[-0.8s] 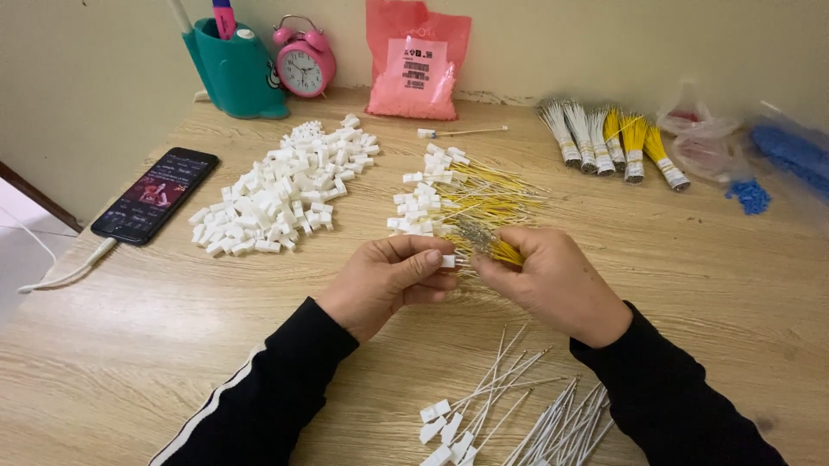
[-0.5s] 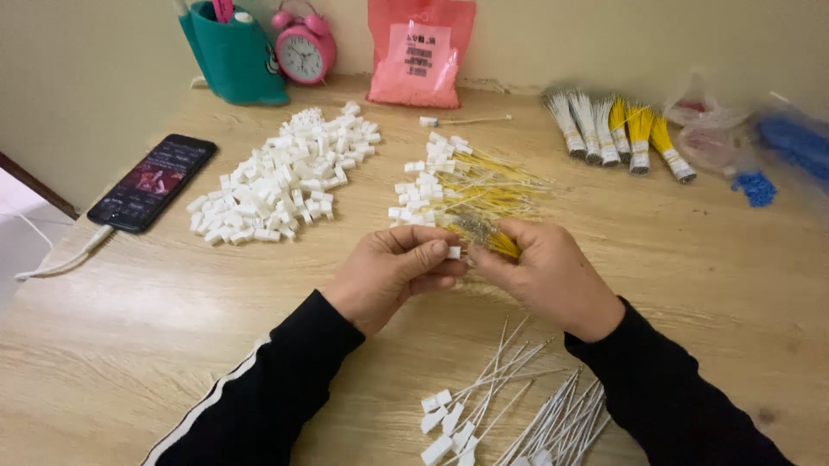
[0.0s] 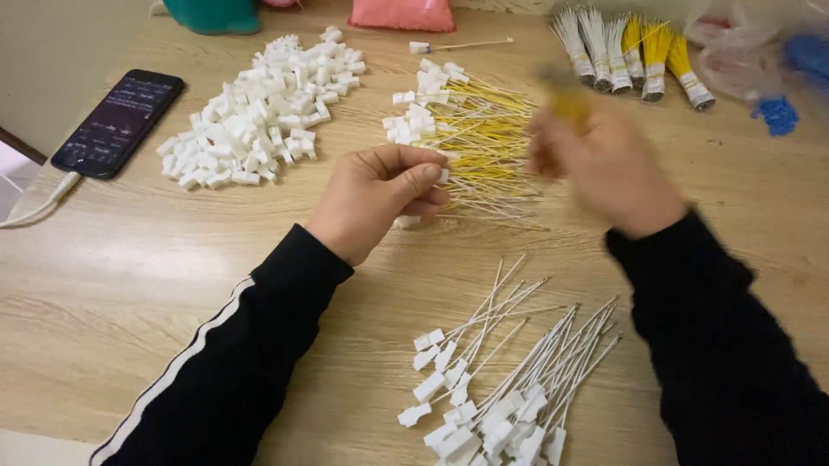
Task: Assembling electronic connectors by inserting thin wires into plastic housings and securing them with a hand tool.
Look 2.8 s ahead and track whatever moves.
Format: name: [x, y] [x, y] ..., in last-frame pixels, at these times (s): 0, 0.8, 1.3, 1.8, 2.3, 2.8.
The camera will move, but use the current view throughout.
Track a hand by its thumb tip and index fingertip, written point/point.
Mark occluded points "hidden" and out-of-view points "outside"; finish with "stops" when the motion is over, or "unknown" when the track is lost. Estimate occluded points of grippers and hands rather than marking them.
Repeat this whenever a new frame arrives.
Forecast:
bundle of yellow wires: [565, 98] [594, 67] [540, 121] [493, 153] [508, 136] [488, 157]
white connector with wire: [442, 175] [428, 250] stops
white connector with wire: [429, 339] [440, 338] [445, 239] [447, 176] [448, 179] [453, 185]
left hand: [435, 169]/[444, 166] [429, 344]/[432, 340] [445, 247]/[453, 232] [446, 168]/[449, 167] [445, 171]/[450, 171] [451, 177]/[454, 176]
right hand: [539, 110]/[529, 136] [572, 81]/[564, 113] [508, 138]/[529, 179] [475, 160]/[492, 192] [491, 144]/[495, 186] [470, 177]/[479, 194]

